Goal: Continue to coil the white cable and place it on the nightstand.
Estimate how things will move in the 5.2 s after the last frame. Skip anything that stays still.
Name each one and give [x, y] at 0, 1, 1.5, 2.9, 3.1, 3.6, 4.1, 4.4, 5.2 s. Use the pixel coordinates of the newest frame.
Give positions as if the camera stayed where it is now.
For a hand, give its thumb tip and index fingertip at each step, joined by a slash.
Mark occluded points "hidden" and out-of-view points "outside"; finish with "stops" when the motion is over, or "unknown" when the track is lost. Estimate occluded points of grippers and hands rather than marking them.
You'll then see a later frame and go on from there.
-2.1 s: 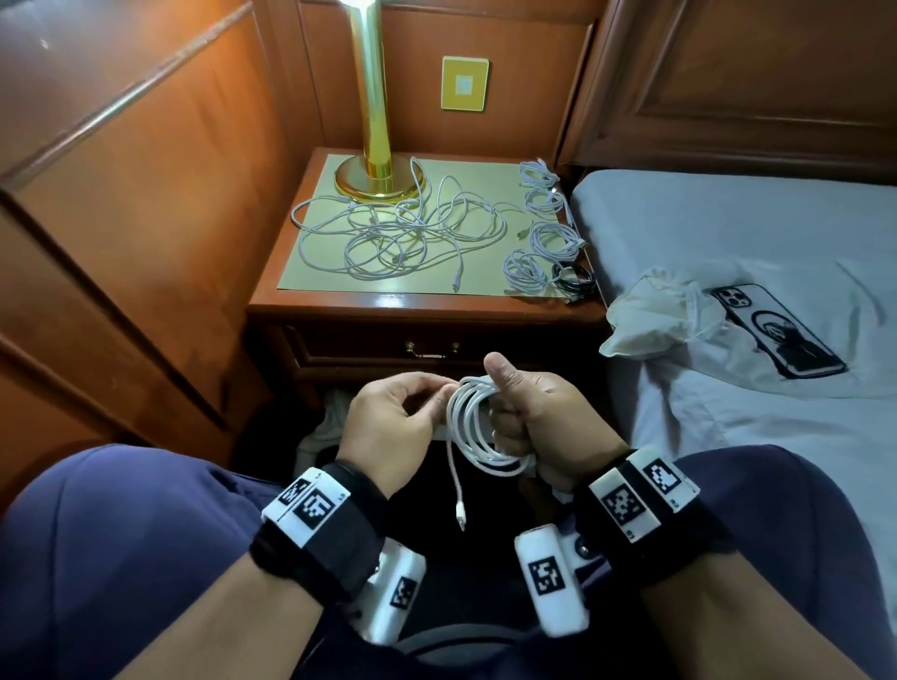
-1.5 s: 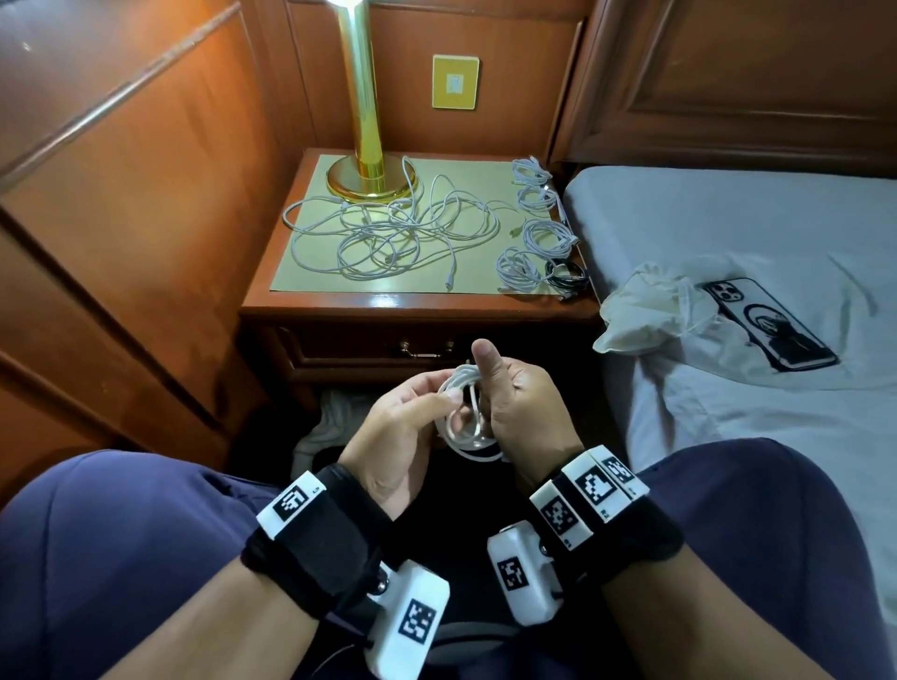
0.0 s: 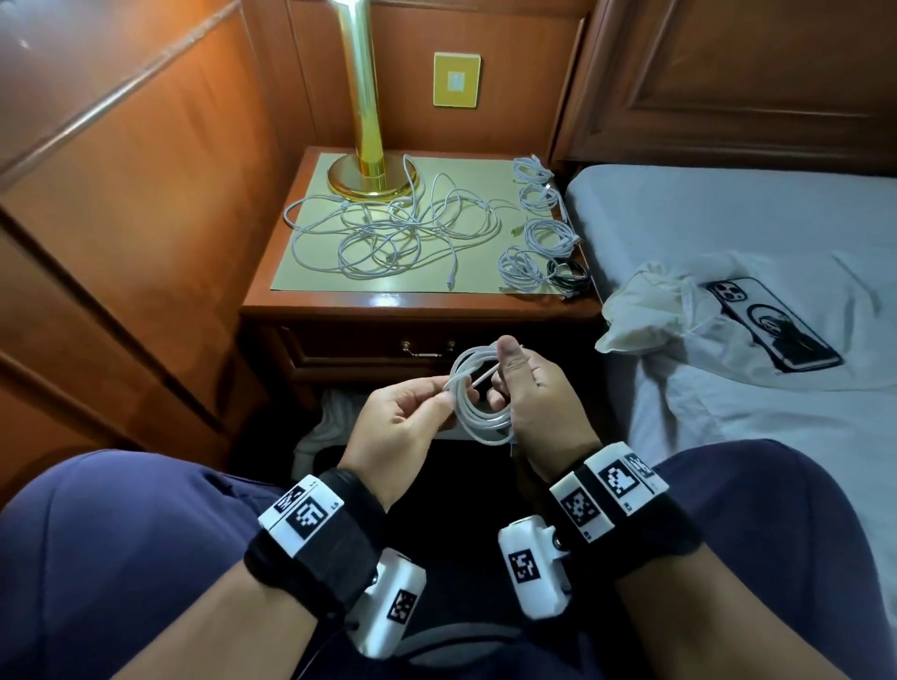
coiled white cable: [482, 394] [460, 397] [477, 384] [535, 242] [535, 247] [529, 257] [546, 256] [557, 258] [541, 255]
left hand: [457, 392]/[474, 385] [464, 391]/[464, 379] [467, 424]/[470, 358] [527, 232]/[542, 226] [523, 237]/[525, 209] [536, 266]/[526, 248] [528, 269]/[535, 267] [537, 266]/[546, 263] [508, 250]/[515, 254]
right hand: [501, 336]/[484, 378] [480, 346]/[472, 378] [497, 335]/[502, 377] [557, 210]/[555, 245] [555, 217]/[554, 251] [544, 223]/[544, 244] [565, 211]/[566, 252] [568, 218]/[568, 254] [557, 241]/[554, 249]

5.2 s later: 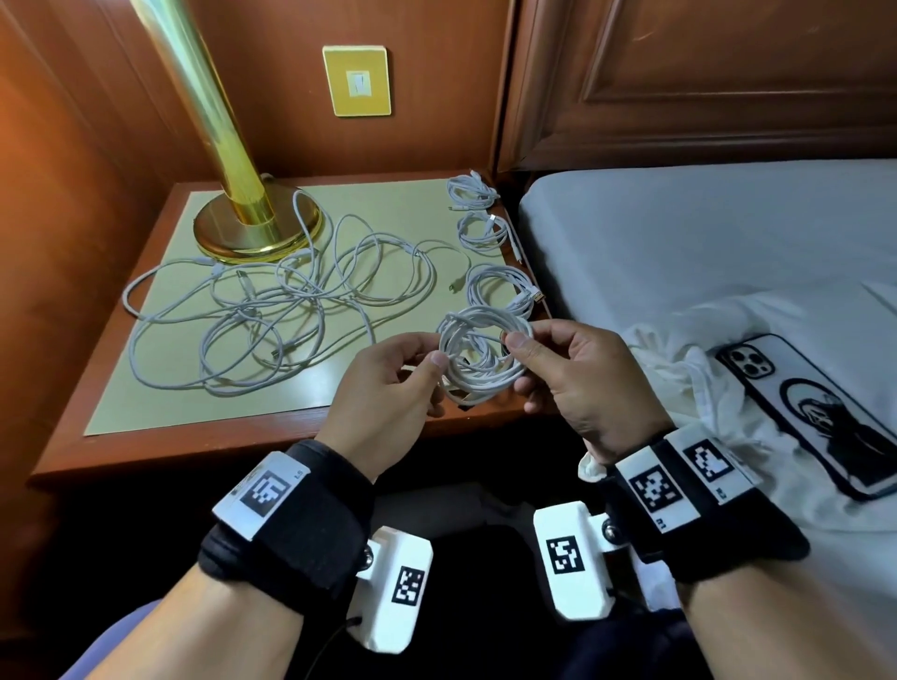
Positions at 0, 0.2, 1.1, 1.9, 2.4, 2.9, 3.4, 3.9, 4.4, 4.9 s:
coiled white cable: [485, 353] [491, 356] [528, 320] [501, 326] [502, 327] [499, 338] [501, 350] [506, 344] [499, 338] [509, 324]
left hand: [435, 350]/[448, 350] [446, 355]/[455, 351] [455, 373]/[466, 377] [500, 388]/[489, 396] [443, 361]/[447, 359] [482, 385]/[470, 388] [441, 362]/[438, 369] [449, 347]/[444, 355] [460, 370]/[453, 374] [481, 378]/[450, 339]
right hand: [507, 333]/[504, 343] [511, 331]/[509, 349] [570, 296]/[566, 316] [540, 306]/[530, 326] [541, 308]/[534, 324] [530, 311]/[520, 336] [527, 330]/[519, 349] [540, 317]/[529, 348] [530, 318]/[524, 335] [550, 304]/[541, 326]

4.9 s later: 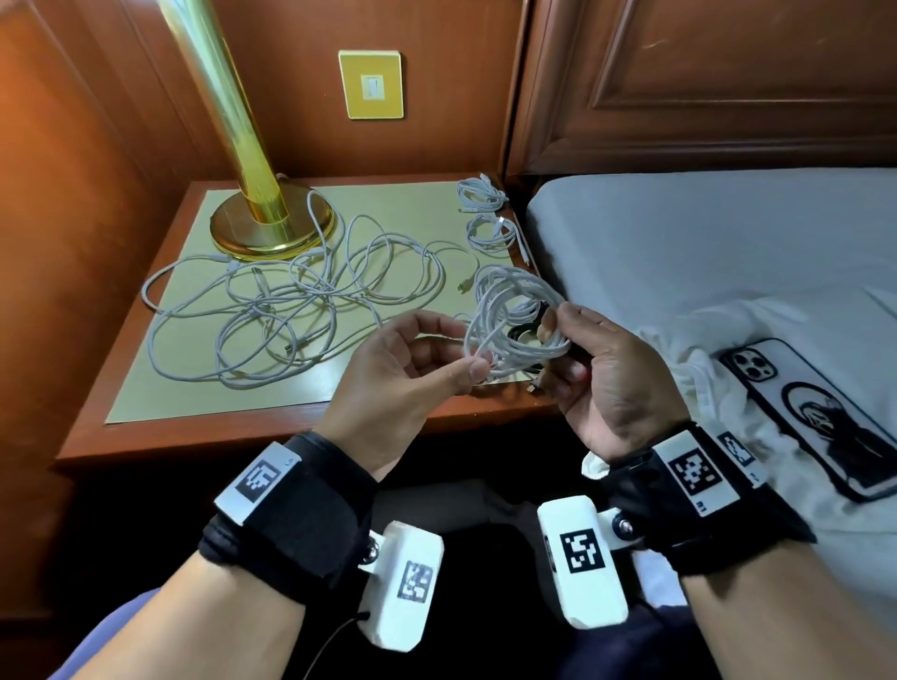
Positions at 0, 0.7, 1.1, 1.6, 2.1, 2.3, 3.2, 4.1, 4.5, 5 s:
coiled white cable: [517, 322] [510, 343] [476, 363] [516, 255] [458, 255] [440, 262] [433, 293] stops
off-white USB cable: [391, 272] [391, 272] [391, 272] [380, 261] [319, 250] [310, 253] [296, 261] [132, 327] [104, 412] [71, 294]
tangle of white cables: [273, 310] [273, 310] [273, 310] [258, 303] [219, 296] [211, 297] [196, 305] [222, 333] stops
left hand: [490, 373]/[461, 336] [472, 389]/[458, 377] [451, 364]/[447, 364] [412, 334]/[435, 327] [354, 308]/[342, 302] [344, 312]/[335, 303] [322, 301]/[316, 278] [74, 320]/[44, 317] outside outside
right hand: [558, 304]/[549, 325] [545, 315]/[536, 333] [506, 343]/[506, 355] [544, 252]/[538, 266] [482, 242]/[483, 258] [464, 243]/[466, 262] [429, 253]/[450, 251] [274, 384]/[292, 324] [198, 351]/[230, 331] [244, 272]/[270, 283]

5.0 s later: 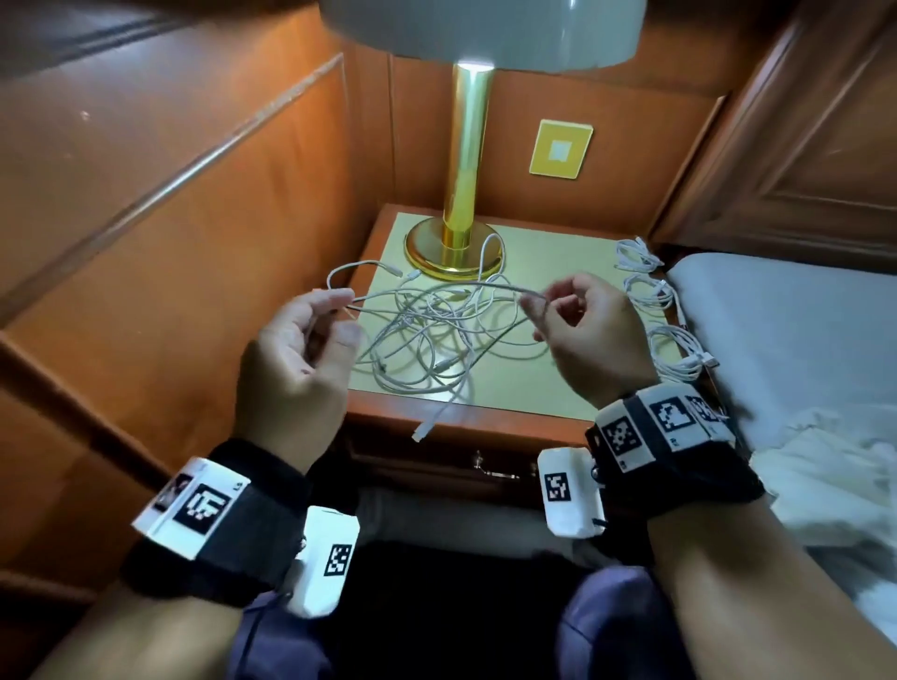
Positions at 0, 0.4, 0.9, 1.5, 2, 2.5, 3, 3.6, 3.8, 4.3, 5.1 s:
off-white USB cable: [435, 286] [419, 320] [370, 344] [387, 354] [457, 460] outside [590, 658] outside outside outside outside
left hand: [352, 319]/[357, 298] [427, 333]/[420, 279] [213, 269]/[246, 318] [267, 270]/[292, 332] [350, 347]/[366, 354] outside [516, 598]/[530, 618] [602, 662]/[594, 653] [598, 654]/[600, 614] [591, 633]/[597, 647] [596, 631]/[610, 636]
right hand: [524, 291]/[537, 304] [447, 346]/[444, 344] [486, 352]/[507, 362] [540, 287]/[550, 333] [571, 406]/[562, 423] outside [893, 596]/outside [632, 657]/[609, 673] [651, 651]/[616, 669] outside outside

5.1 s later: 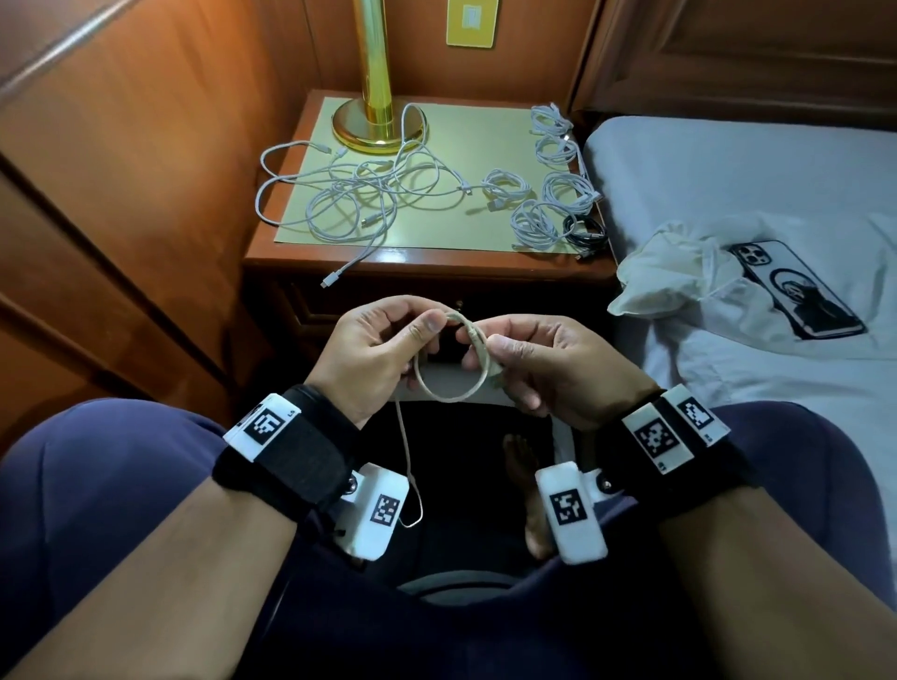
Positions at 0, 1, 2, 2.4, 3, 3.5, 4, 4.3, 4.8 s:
off-white USB cable: [451, 356] [467, 361] [474, 343] [460, 368] [462, 362] [521, 311] [532, 300] [516, 309] [475, 362]
left hand: [441, 312]/[451, 315] [458, 331]/[457, 334] [462, 344]/[464, 349] [447, 326]/[445, 330] [454, 320]/[447, 333] [372, 290]/[384, 283] [433, 344]/[443, 350] [447, 343]/[455, 351] [429, 321]/[434, 327]
right hand: [490, 344]/[461, 340] [487, 345]/[476, 367] [494, 334]/[485, 349] [483, 338]/[471, 364] [486, 330]/[477, 357] [562, 284]/[559, 310] [569, 282]/[549, 306] [527, 309]/[517, 316] [494, 336]/[490, 366]

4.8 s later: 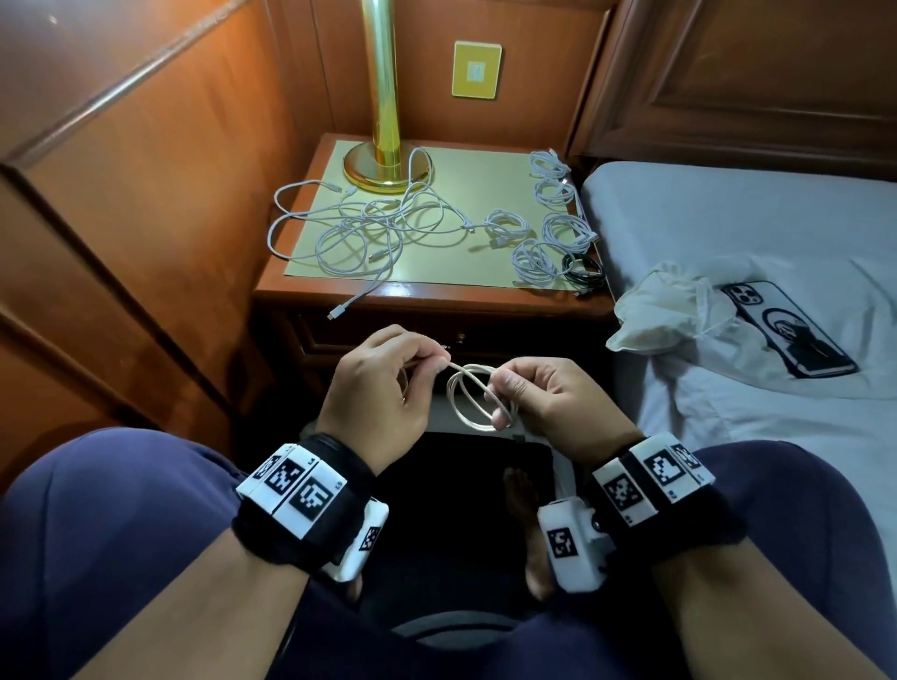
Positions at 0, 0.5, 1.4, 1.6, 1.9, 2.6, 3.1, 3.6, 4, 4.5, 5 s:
off-white USB cable: [478, 397] [480, 403] [483, 381] [482, 379] [476, 377] [537, 336] [526, 337] [479, 403] [479, 410] [487, 390] [476, 391]
left hand: [434, 355]/[438, 362] [444, 353]/[447, 349] [464, 370]/[478, 357] [467, 376]/[475, 363] [449, 376]/[445, 364] [380, 351]/[387, 358] [463, 414]/[465, 419] [445, 365]/[456, 365] [452, 362]/[460, 370] [469, 380]/[469, 363] [464, 358]/[472, 359]
right hand: [497, 371]/[492, 401] [497, 361]/[493, 401] [504, 343]/[497, 380] [503, 343]/[497, 382] [497, 345]/[493, 381] [562, 306]/[562, 333] [534, 339]/[528, 356] [497, 384]/[494, 403] [501, 380]/[504, 405] [512, 357]/[514, 384] [499, 344]/[496, 385]

